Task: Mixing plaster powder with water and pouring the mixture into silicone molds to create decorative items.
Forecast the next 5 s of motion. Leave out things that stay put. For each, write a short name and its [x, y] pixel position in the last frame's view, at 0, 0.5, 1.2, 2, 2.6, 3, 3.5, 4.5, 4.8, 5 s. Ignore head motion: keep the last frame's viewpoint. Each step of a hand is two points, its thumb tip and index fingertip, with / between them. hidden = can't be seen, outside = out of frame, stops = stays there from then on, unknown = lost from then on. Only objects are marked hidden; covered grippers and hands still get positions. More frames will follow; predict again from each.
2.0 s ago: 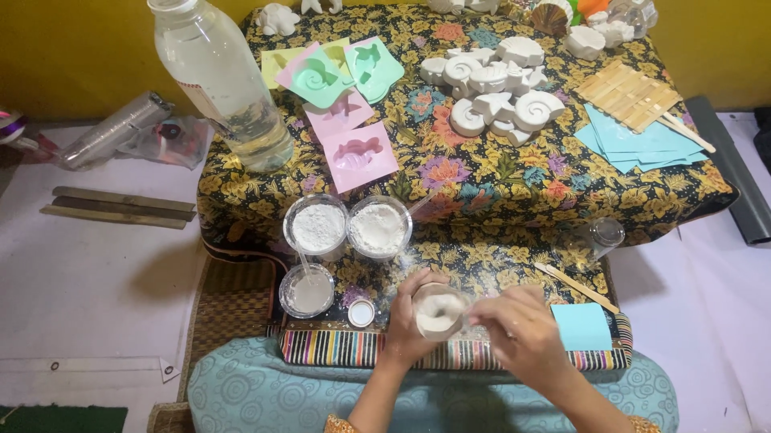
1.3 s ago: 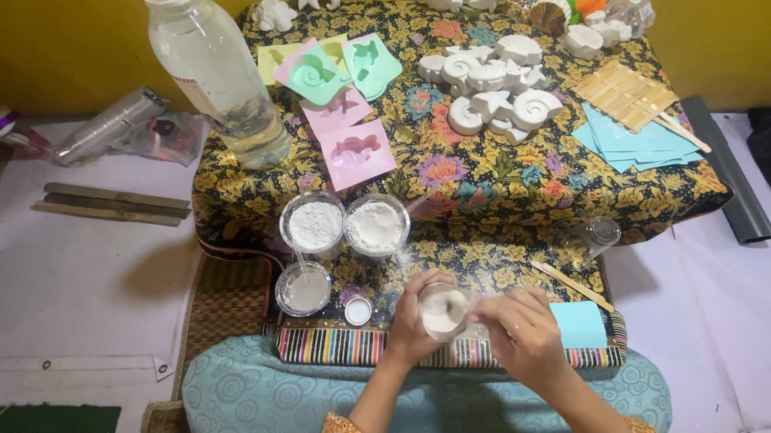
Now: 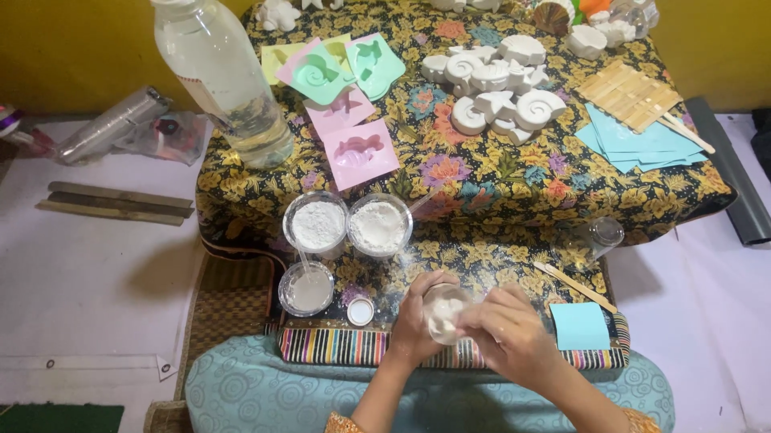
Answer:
clear plastic mixing cup of plaster: [447, 314] [443, 308] [439, 313] [439, 309] [436, 307] [440, 310] [431, 309] stops
plaster-coated clear plastic spoon: [452, 322] [458, 324] [454, 313] [443, 313] [441, 309] [448, 308] [433, 320] [447, 310] [465, 308] [467, 297]
left hand: [475, 333]/[439, 272] [467, 324]/[432, 268] [466, 326]/[429, 270] [467, 318]/[430, 266] [466, 321]/[428, 266] [468, 319]/[429, 268] [464, 330]/[423, 265] [455, 316]/[410, 263] [461, 313]/[421, 261] [459, 312]/[423, 263]
right hand: [458, 330]/[460, 326] [470, 326]/[466, 321] [472, 311]/[466, 308] [451, 305]/[446, 312] [456, 306]/[449, 310] [460, 301]/[452, 304] [446, 328]/[444, 331] [481, 339]/[474, 338] [502, 321]/[498, 315] [495, 291]/[493, 280]

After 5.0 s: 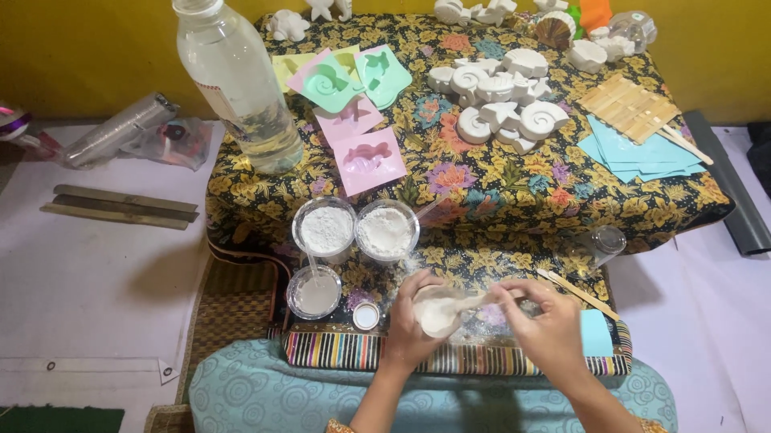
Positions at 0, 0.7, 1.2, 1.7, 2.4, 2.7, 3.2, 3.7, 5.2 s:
clear plastic mixing cup of plaster: [436, 312] [444, 290] [432, 298] [427, 296] [402, 299] [403, 303] [412, 301] [411, 302] hidden
plaster-coated clear plastic spoon: [470, 302] [331, 277] [334, 299] [334, 299] [334, 299] [334, 299] [334, 299] [334, 299] [350, 281]
green and pink spiral shell silicone mold: [324, 83] [324, 83] [324, 83] [328, 85] [505, 252] [469, 301] stops
clear plastic powder spoon: [425, 209] [425, 209] [425, 209] [425, 209] [425, 209] [425, 209] [409, 228] [426, 213] [426, 213]
left hand: [461, 318]/[427, 268] [453, 316]/[432, 283] [457, 309]/[432, 274] [456, 308]/[428, 272] [436, 302]/[400, 270] [434, 307]/[397, 274] [438, 317]/[402, 275] [436, 307]/[403, 281] [436, 311]/[414, 273]
right hand: [498, 296]/[496, 286] [335, 273]/[334, 269] [399, 106]/[403, 105] [358, 83]/[365, 92] [542, 240]/[537, 239] [487, 259]/[494, 252] [415, 223]/[410, 226] [332, 266]/[312, 235] [370, 277]/[359, 274]

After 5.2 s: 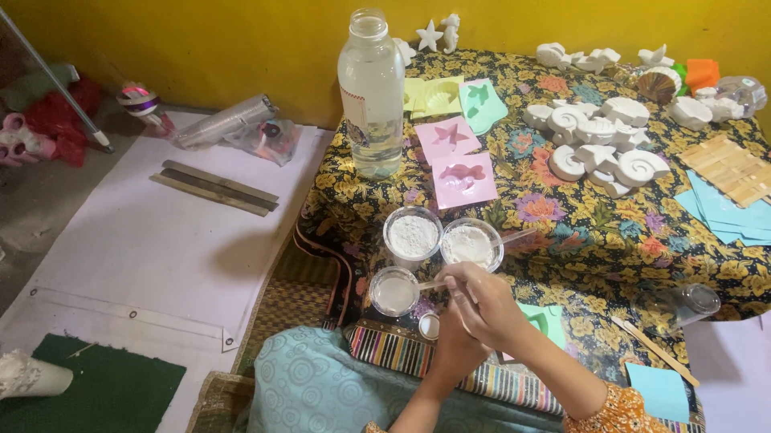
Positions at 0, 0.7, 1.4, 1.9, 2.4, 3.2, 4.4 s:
clear plastic mixing cup of plaster: hidden [493, 327] [514, 325] [510, 317] [500, 314] [460, 320] [459, 321]
plaster-coated clear plastic spoon: [426, 285] [508, 347] [547, 337] [532, 337] [530, 323] [556, 333] [537, 336]
left hand: [500, 332]/[484, 291] [512, 347]/[489, 286] [535, 348]/[517, 293] [520, 330]/[513, 281] [515, 328]/[488, 279] [482, 344]/[453, 286] [483, 336]/[451, 291]
right hand: [448, 285]/[438, 280] [530, 383]/[532, 364] [595, 364]/[585, 361] [585, 352]/[568, 351] [603, 336]/[583, 337] [632, 328]/[613, 333] [574, 354]/[564, 347]

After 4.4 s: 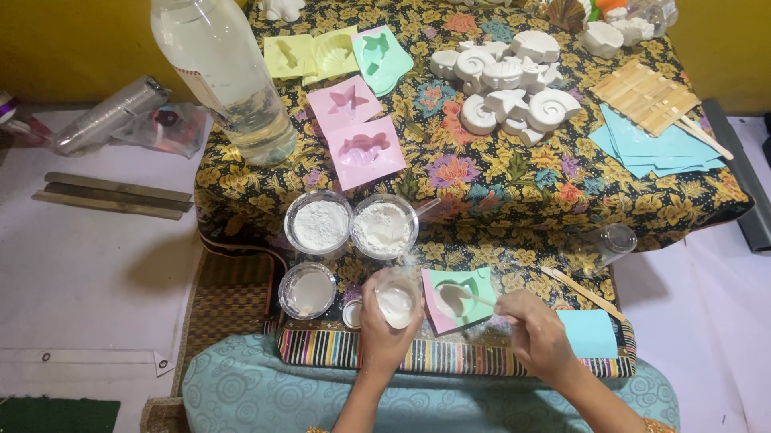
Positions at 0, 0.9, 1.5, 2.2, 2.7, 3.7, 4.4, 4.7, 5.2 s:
clear plastic mixing cup of plaster: [396, 300] [435, 314] [447, 321] [450, 316] [471, 308] [461, 290] [442, 288] [410, 297] [399, 312]
plaster-coated clear plastic spoon: [475, 300] [454, 331] [474, 334] [482, 325] [494, 280] [485, 288] [473, 281] [497, 280] [479, 301]
left hand: [423, 310]/[384, 270] [462, 317]/[432, 278] [469, 334]/[444, 277] [465, 322]/[453, 277] [451, 319]/[476, 271] [452, 279]/[450, 250] [460, 311]/[429, 253] [435, 315]/[403, 266] [426, 313]/[393, 282]
right hand: [510, 312]/[499, 308] [476, 366]/[471, 354] [505, 360]/[508, 360] [514, 358]/[511, 350] [528, 265]/[518, 278] [531, 282]/[520, 289] [537, 271]/[523, 280] [568, 268]/[556, 277] [510, 307]/[501, 311]

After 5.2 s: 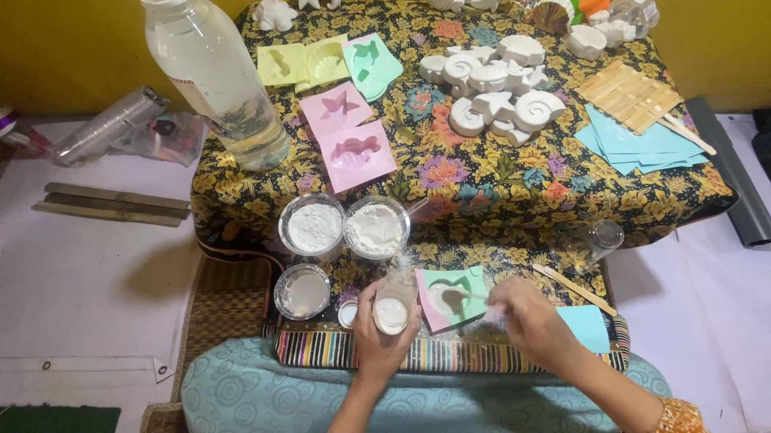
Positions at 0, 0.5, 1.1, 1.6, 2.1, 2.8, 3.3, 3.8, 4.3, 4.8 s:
clear plastic mixing cup of plaster: [393, 309] [395, 307] [392, 310] [430, 307] [446, 312] [441, 305] [451, 305] [462, 293] [468, 292] [457, 289]
plaster-coated clear plastic spoon: [471, 296] [474, 292] [470, 290] [451, 330] [465, 322] [475, 314] [471, 302] [486, 284] stops
left hand: [419, 310]/[386, 280] [423, 320]/[383, 279] [420, 318]/[385, 281] [458, 320]/[423, 269] [459, 322]/[446, 265] [456, 315]/[437, 258] [456, 315]/[450, 262] [445, 307]/[461, 242] [430, 289]/[460, 240] [425, 298]/[440, 245]
right hand: [501, 301]/[492, 306] [499, 296]/[496, 296] [499, 289]/[491, 291] [468, 351]/[466, 338] [489, 345]/[485, 346] [509, 349]/[498, 341] [489, 331]/[492, 323] [527, 270]/[512, 281] [538, 275]/[519, 282] [555, 279]/[539, 287]

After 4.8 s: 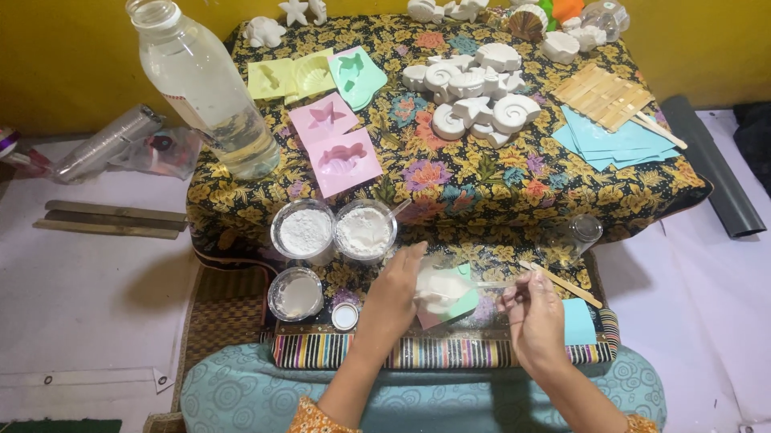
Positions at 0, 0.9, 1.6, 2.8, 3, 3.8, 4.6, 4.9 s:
clear plastic mixing cup of plaster: [441, 286] [378, 306] [388, 302] [428, 317] [430, 320] [432, 312] [443, 307] [452, 296]
plaster-coated clear plastic spoon: [475, 285] [453, 289] [457, 284] [448, 327] [450, 318] [457, 325] [459, 311] [475, 298]
left hand: [411, 296]/[423, 244] [405, 304]/[378, 274] [409, 318]/[376, 270] [452, 327]/[428, 273] [454, 330]/[429, 277] [451, 316]/[428, 274] [441, 325]/[448, 255] [440, 316]/[449, 246]
right hand: [536, 274]/[521, 282] [487, 303]/[479, 304] [479, 294]/[473, 291] [482, 348]/[482, 349] [485, 336]/[479, 342] [490, 366]/[477, 358] [492, 309]/[489, 320] [527, 284]/[513, 297]

